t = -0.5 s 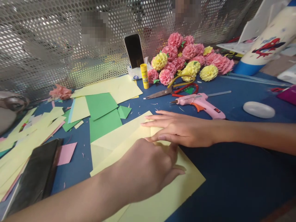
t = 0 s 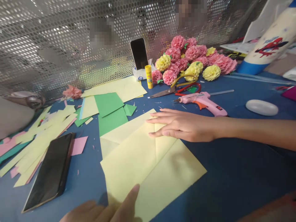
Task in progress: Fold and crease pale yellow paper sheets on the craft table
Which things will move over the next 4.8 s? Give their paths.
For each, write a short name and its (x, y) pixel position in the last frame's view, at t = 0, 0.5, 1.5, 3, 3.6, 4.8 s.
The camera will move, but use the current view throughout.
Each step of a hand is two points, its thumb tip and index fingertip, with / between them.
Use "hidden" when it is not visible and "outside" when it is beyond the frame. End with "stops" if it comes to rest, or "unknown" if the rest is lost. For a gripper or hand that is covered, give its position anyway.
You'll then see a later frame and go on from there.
pale yellow creased paper sheet: (139, 160) (141, 157) (150, 176) (179, 194) (184, 208) (183, 187)
right hand: (163, 134)/(149, 136) (167, 126)/(152, 119) (190, 126)/(190, 123) (163, 153)/(166, 153) (166, 161)/(177, 163) (165, 143)/(169, 136)

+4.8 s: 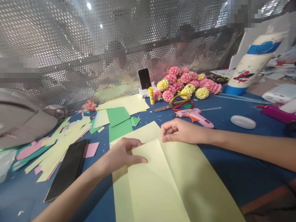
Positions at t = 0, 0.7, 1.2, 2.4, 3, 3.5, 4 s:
pale yellow creased paper sheet: (173, 179) (158, 179) (155, 181) (153, 179) (149, 162) (146, 155) (143, 149)
left hand: (150, 161)/(145, 157) (130, 150)/(126, 153) (129, 147)/(125, 146) (127, 148)/(125, 147) (126, 148)/(125, 146) (128, 151)/(128, 146) (124, 145)/(125, 140)
right hand: (160, 144)/(164, 141) (163, 140)/(170, 138) (165, 146)/(166, 140) (165, 135)/(169, 139) (165, 146)/(167, 143) (165, 143)/(165, 139) (165, 138)/(165, 137)

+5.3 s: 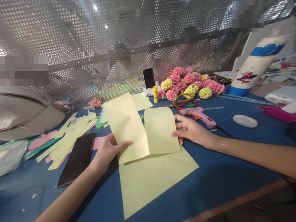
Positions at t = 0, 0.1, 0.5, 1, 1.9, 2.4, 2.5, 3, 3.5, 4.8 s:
pale yellow creased paper sheet: (145, 136) (144, 136) (144, 136) (145, 137) (145, 132) (145, 134) (145, 134) (145, 134) (147, 133) (154, 140)
left hand: (133, 141)/(130, 133) (132, 139)/(130, 137) (131, 136)/(128, 137) (130, 136)/(122, 146) (133, 137)/(126, 147) (132, 137)/(117, 152) (131, 137)/(122, 151) (128, 137)/(119, 153) (136, 142)/(131, 137) (149, 155)/(154, 151)
right hand: (169, 135)/(167, 123) (170, 140)/(167, 128) (168, 134)/(178, 134) (168, 134)/(177, 135) (170, 129)/(177, 128) (169, 128)/(174, 127) (170, 128)/(174, 127) (170, 128)/(173, 127) (169, 135)/(169, 131) (171, 135)/(166, 136)

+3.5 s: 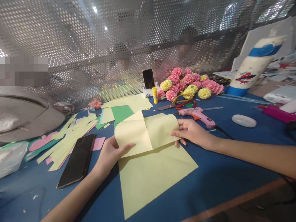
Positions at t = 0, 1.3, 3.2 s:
pale yellow creased paper sheet: (147, 134) (154, 141) (87, 103)
pale yellow paper sheet: (150, 170) (150, 170) (152, 153)
left hand: (135, 142)/(131, 137) (149, 155)/(154, 151) (39, 95)/(37, 89)
right hand: (168, 136)/(169, 131) (170, 135)/(166, 137) (166, 127)/(158, 126)

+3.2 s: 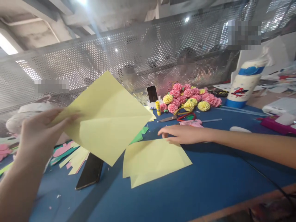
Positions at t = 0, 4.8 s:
pale yellow paper sheet: (155, 160) (134, 154)

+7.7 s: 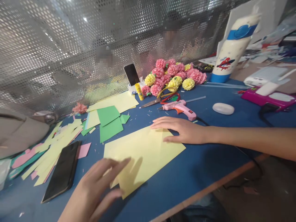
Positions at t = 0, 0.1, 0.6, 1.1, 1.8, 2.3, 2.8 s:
pale yellow creased paper sheet: (146, 157) (149, 155) (150, 154) (143, 155) (143, 163) (142, 168) (149, 170)
left hand: (129, 180)/(131, 150) (137, 168)/(136, 141) (148, 163)/(146, 139) (140, 148)/(136, 149) (116, 153)/(102, 127) (108, 167)/(124, 163) (139, 189)/(145, 160)
right hand: (163, 143)/(151, 130) (165, 150)/(151, 128) (168, 152)/(150, 127) (165, 136)/(151, 120) (156, 132)/(166, 131) (177, 140)/(158, 151) (166, 168)/(147, 155)

